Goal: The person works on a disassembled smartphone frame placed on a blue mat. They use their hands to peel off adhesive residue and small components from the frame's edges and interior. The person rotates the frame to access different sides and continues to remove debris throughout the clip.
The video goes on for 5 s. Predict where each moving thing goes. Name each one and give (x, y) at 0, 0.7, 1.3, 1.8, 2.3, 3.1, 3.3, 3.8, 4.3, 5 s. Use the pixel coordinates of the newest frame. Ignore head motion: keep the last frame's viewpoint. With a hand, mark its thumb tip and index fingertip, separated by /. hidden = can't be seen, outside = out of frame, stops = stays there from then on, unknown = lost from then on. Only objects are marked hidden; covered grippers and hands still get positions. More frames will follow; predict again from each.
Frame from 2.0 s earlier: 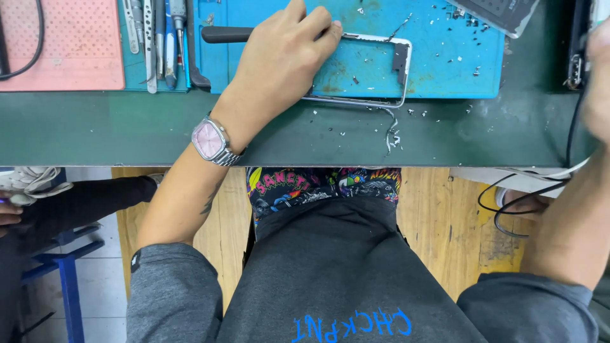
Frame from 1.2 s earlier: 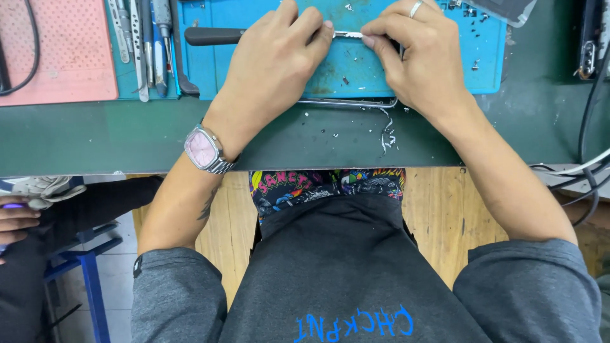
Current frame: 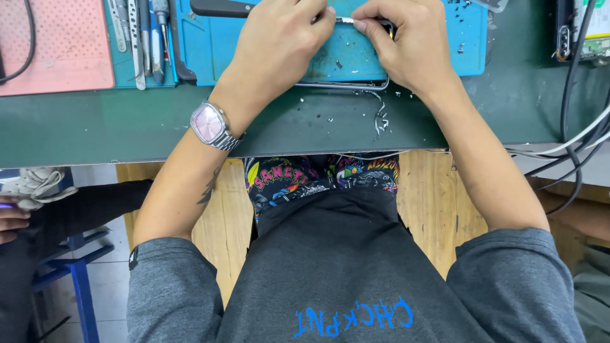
black-handled scraper knife: (269, 13) (278, 10) (266, 22) (288, 26) (277, 21) (271, 45) (275, 43) (285, 38) (282, 46) (274, 44)
silver smartphone frame: (320, 52) (331, 53) (326, 66) (329, 61) (323, 67) stops
left hand: (312, 17)/(317, 21) (332, 25)/(328, 29) (301, 8)/outside (322, 13)/(338, 5) (319, 12)/(334, 6) (312, 42)/(322, 30) (323, 39)/(325, 30) (335, 34)/(334, 27) (338, 32)/(322, 39) (308, 30)/(331, 19)
right hand: (357, 16)/(356, 20) (358, 18)/(358, 20) (330, 20)/(337, 19) (360, 16)/(364, 21) outside/(437, 17) (353, 34)/(352, 32) (355, 31)/(352, 32) stops

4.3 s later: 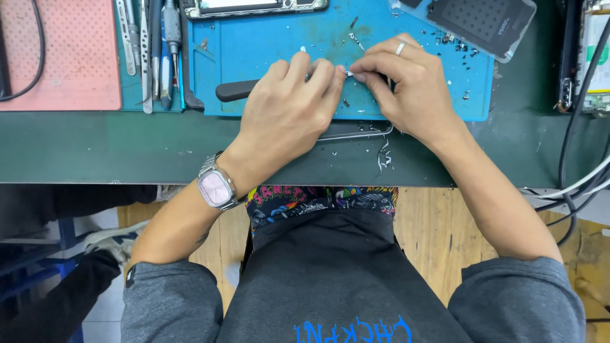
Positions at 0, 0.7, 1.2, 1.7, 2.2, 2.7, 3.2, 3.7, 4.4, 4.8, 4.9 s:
black-handled scraper knife: (284, 83) (276, 80) (278, 81) (276, 81) (277, 81) (286, 79) (249, 54) (273, 66) (267, 93) (267, 100) (249, 100)
left hand: (340, 74)/(325, 78) (311, 68)/(334, 60) (310, 78)/(333, 65) (309, 78)/(332, 64) (306, 78)/(331, 63) (327, 71)/(338, 64) (279, 49)/(296, 46) (320, 67)/(322, 62) (324, 89)/(317, 83) (299, 88)/(313, 79) (296, 92)/(287, 86)
right hand: (359, 67)/(355, 69) (359, 68)/(355, 66) (367, 56)/(366, 64) (349, 62)/(358, 68) (392, 44)/(398, 56) (364, 57)/(374, 60) (366, 67)/(376, 57) (345, 61)/(341, 61) (349, 85)/(349, 79) (380, 68)/(368, 71) (403, 60)/(392, 62)

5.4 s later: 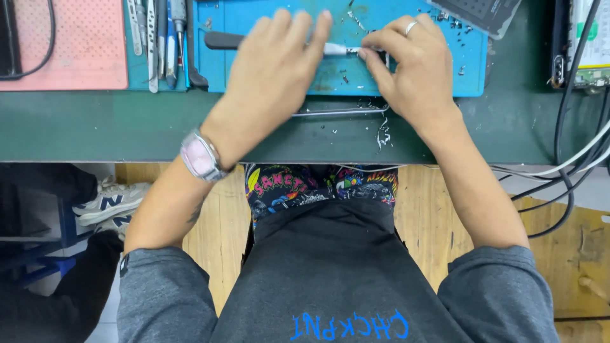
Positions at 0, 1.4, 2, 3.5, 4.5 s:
black-handled scraper knife: (278, 46) (300, 55) (297, 57) (289, 53) (304, 58)
left hand: (315, 49)/(327, 17) (345, 56)/(347, 44) (345, 53)/(341, 44) (327, 50)/(343, 39) (331, 59)/(342, 42)
right hand: (361, 45)/(366, 44) (366, 47)/(361, 46) (365, 45)/(360, 45) (368, 45)/(362, 42) (372, 38)/(370, 44)

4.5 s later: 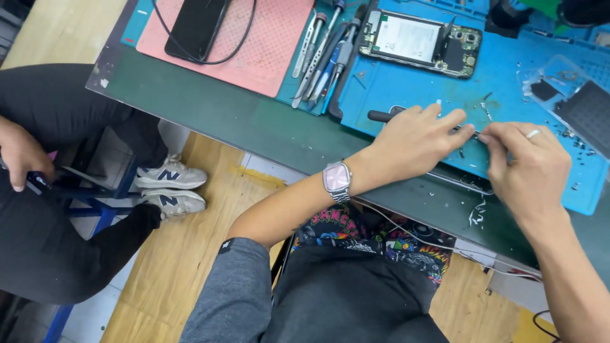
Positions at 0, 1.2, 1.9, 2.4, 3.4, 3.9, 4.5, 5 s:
black-handled scraper knife: (424, 126) (420, 122) (432, 121) (438, 119) (447, 121) (434, 115) (432, 116) (430, 119)
left hand: (449, 135)/(467, 125) (441, 132)/(470, 126) (458, 133)/(476, 126) (469, 134)/(483, 125) (488, 136)/(494, 126) (466, 125)/(485, 120) stops
right hand: (491, 130)/(487, 134) (480, 131)/(480, 132) (496, 145)/(499, 135) (495, 146)/(501, 135) (493, 146)/(500, 138) (484, 133)/(492, 135) (533, 139)/(551, 154) (492, 127)/(496, 137)

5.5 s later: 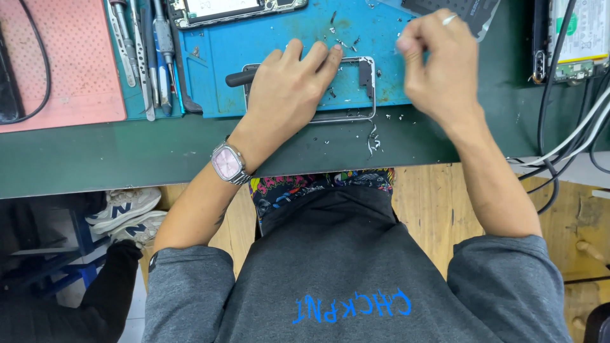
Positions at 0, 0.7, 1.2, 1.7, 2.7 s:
black-handled scraper knife: (284, 71) (284, 69) (299, 66) (303, 66) (310, 65)
left hand: (317, 64)/(336, 46) (318, 62)/(335, 45) (340, 71)/(352, 55) (353, 68)/(351, 58) (355, 61)/(352, 61)
right hand: (410, 38)/(412, 44) (383, 39)/(390, 45) (363, 81)/(374, 67) stops

